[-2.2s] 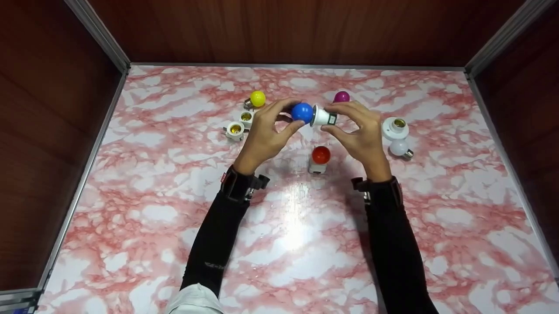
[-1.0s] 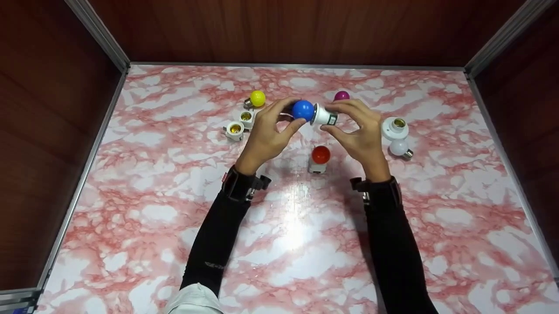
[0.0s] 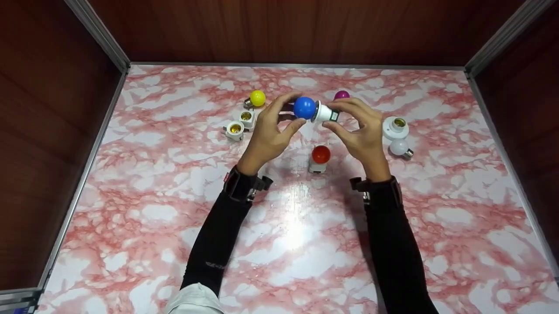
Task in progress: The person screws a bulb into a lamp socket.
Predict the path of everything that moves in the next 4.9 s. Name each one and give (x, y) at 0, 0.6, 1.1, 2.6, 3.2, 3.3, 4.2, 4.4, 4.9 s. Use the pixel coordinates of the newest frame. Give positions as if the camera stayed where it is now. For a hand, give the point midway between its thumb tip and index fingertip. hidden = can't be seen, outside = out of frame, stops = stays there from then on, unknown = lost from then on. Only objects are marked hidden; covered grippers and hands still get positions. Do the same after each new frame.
blue bulb: (305, 108) (302, 105) (301, 109) (302, 146) stops
white lamp socket with switch: (326, 113) (322, 113) (317, 118) (302, 158) stops
left hand: (308, 103) (313, 109) (313, 110) (306, 148) (305, 149) (305, 149) (303, 143) (296, 135) (261, 113)
right hand: (330, 111) (326, 112) (321, 117) (398, 129) (397, 137) (397, 138) (399, 143) (400, 142) (399, 132)

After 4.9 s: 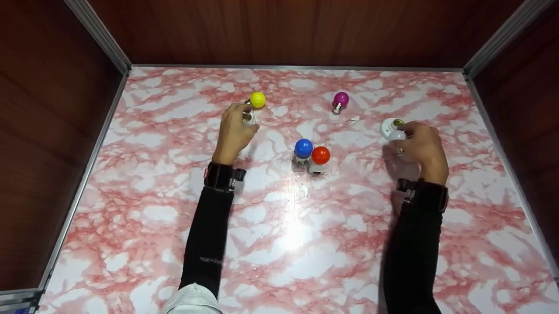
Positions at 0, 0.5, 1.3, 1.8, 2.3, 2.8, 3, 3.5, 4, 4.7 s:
white bulb: (397, 140) (395, 134) (390, 125) (384, 116) (372, 114) (368, 111) (369, 111) (361, 112) (348, 112) (328, 115)
white lamp socket with switch: (236, 131) (237, 130) (236, 123) (250, 109) (262, 112) (261, 106) (265, 105) (274, 110) (282, 113) (290, 114)
left hand: (261, 114) (242, 132) (239, 128) (260, 107) (271, 107) (270, 103) (272, 102) (281, 107) (291, 111) (297, 111)
right hand: (398, 133) (395, 127) (391, 119) (385, 111) (371, 108) (369, 106) (369, 106) (363, 107) (351, 109) (333, 114)

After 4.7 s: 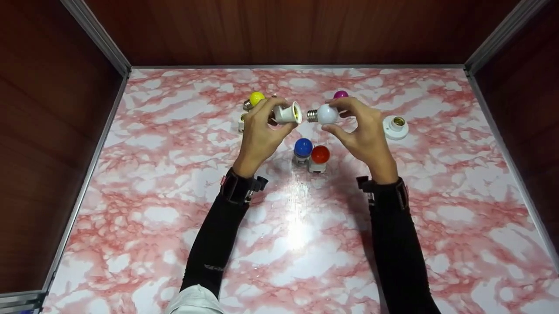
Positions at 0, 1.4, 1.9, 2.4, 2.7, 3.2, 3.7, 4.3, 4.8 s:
white lamp socket with switch: (288, 113) (295, 115) (297, 112) stops

